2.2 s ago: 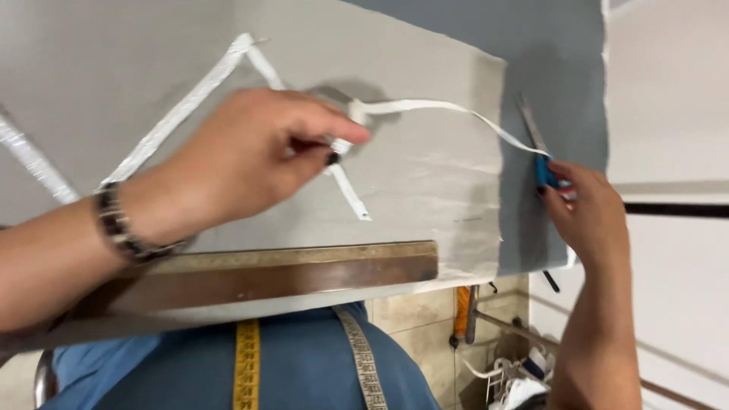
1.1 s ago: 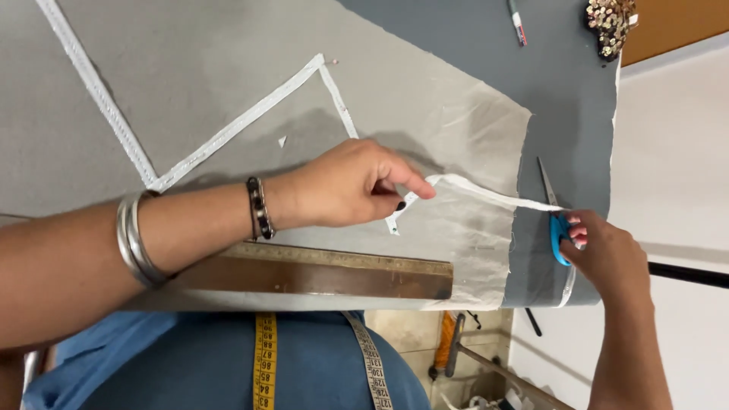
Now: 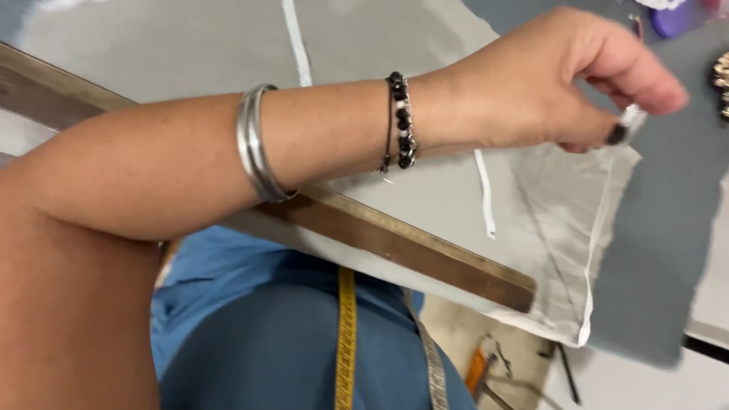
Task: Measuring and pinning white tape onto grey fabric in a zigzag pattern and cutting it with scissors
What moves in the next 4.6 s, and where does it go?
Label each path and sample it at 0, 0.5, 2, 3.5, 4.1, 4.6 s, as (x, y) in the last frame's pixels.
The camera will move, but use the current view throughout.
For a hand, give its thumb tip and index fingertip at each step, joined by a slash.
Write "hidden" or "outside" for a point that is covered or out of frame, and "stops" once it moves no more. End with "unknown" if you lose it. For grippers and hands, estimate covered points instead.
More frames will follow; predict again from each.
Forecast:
blue-handled scissors: hidden hidden (554, 338) (497, 332) (489, 339) (650, 269)
long white tape strip: (597, 233) (504, 298) (516, 297) (504, 284) (508, 286) (514, 374)
left hand: (579, 134)/(652, 101) (498, 273)/(516, 247) (504, 294)/(507, 308) (489, 278)/(480, 292) (496, 280)/(478, 292) (508, 362)/(505, 373)

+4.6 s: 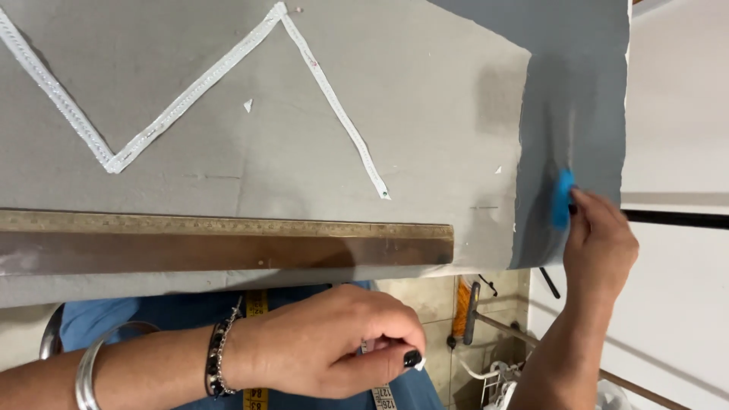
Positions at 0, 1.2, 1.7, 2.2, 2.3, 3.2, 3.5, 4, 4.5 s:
long white tape strip: (420, 364) (487, 223) (479, 328) (455, 11) (419, 26) (462, 65) (461, 70) (450, 70) (479, 59)
left hand: (409, 355)/(413, 364) (441, 206)/(449, 185) (208, 357)/(216, 365) (445, 144)/(458, 140) (448, 136)/(458, 125) (405, 177)/(418, 157) (398, 174)/(415, 161) (404, 177)/(411, 173) (381, 192)/(402, 190)
right hand: (580, 210)/(578, 190) (460, 180)/(459, 183) (636, 336)/(617, 337) (703, 83)/(691, 94) (646, 16)/(626, 38) (436, 167)/(447, 137) (428, 170)/(444, 140) stops

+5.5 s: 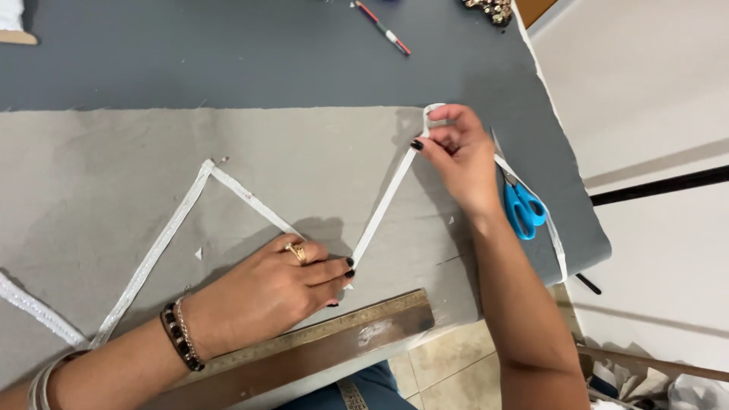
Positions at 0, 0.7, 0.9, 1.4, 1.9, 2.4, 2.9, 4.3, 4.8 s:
long white tape strip: (408, 159) (404, 149) (410, 137) (397, 157) (395, 175) (357, 262) (357, 252) (384, 273) (396, 282)
left hand: (336, 295)/(344, 286) (349, 274)/(357, 258) (392, 196)/(404, 185) (347, 245)/(365, 230) (316, 240)/(351, 211) (293, 285)/(312, 269) (319, 298)/(325, 293) (315, 302)/(317, 298) (305, 296)/(315, 301)
right hand: (417, 141)/(432, 122) (424, 122)/(436, 106) (424, 119)/(442, 95) (425, 122)/(439, 114) (392, 239)/(389, 239) (358, 297)/(349, 290) (361, 292)/(354, 288) unknown

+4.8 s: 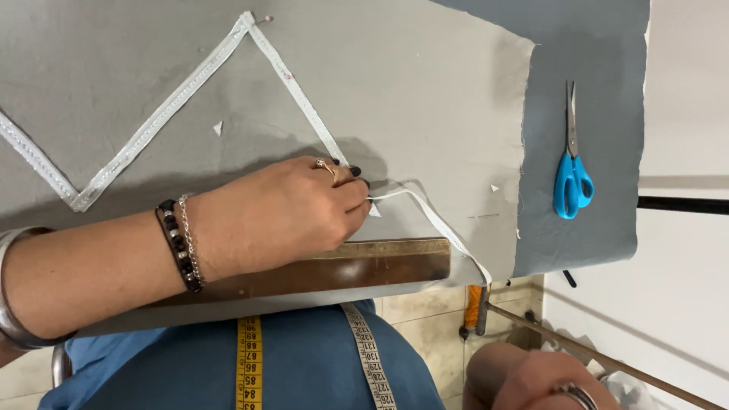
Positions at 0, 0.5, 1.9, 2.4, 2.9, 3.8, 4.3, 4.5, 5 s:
long white tape strip: (433, 216) (475, 247) (409, 1) (461, 65) (447, 98) (449, 109) (470, 101) (481, 99) (504, 86)
left hand: (329, 204)/(338, 213) (429, 219)/(440, 251) (449, 99)/(476, 78) (405, 187)/(400, 160) (394, 197)/(397, 180) (346, 225)/(357, 220) (353, 229)/(328, 243) (345, 232)/(328, 241) (340, 218)/(336, 235)

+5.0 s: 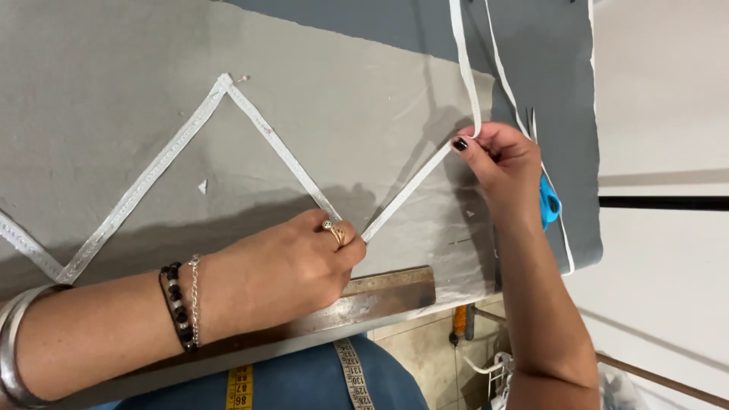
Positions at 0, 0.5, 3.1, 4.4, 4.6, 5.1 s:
long white tape strip: (469, 120) (456, 97) hidden (403, 133) (401, 139) (399, 144)
left hand: (324, 255)/(322, 271) (339, 252)/(322, 274) (455, 401)/(462, 390) (288, 262)/(285, 275) (293, 263)/(288, 274) (290, 251)/(303, 262)
right hand: (457, 141)/(460, 136) (443, 115)/(446, 114) (628, 364)/(647, 352) (382, 157)/(430, 85) stops

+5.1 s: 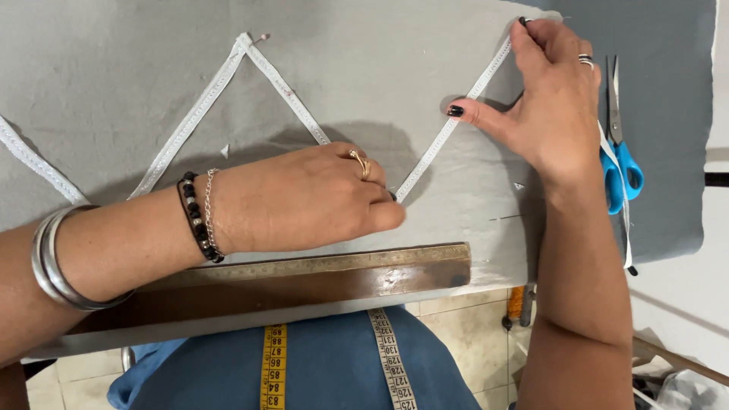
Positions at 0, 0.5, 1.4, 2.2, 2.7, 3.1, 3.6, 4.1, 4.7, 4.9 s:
long white tape strip: (476, 91) (475, 87) (471, 86) (483, 71) (481, 66) (477, 59) (498, 61) (469, 175) (443, 140) (440, 141)
left hand: (356, 205)/(369, 216) (379, 190)/(376, 213) (369, 192)/(359, 214) (388, 183)/(402, 179) (387, 183)/(395, 190) (380, 182)/(393, 188) (372, 181)/(395, 184) (380, 169)/(391, 169) (388, 184)/(405, 176) (386, 187)/(409, 169)
right hand: (452, 113)/(512, 25) (450, 109)/(510, 24) (452, 111)/(509, 24) (459, 90)/(514, 20) (459, 85)/(512, 14) (456, 82)/(504, 14) (585, 215)/(570, 224) (537, 355)/(541, 363) (440, 161)/(438, 173) (444, 159)/(438, 173)

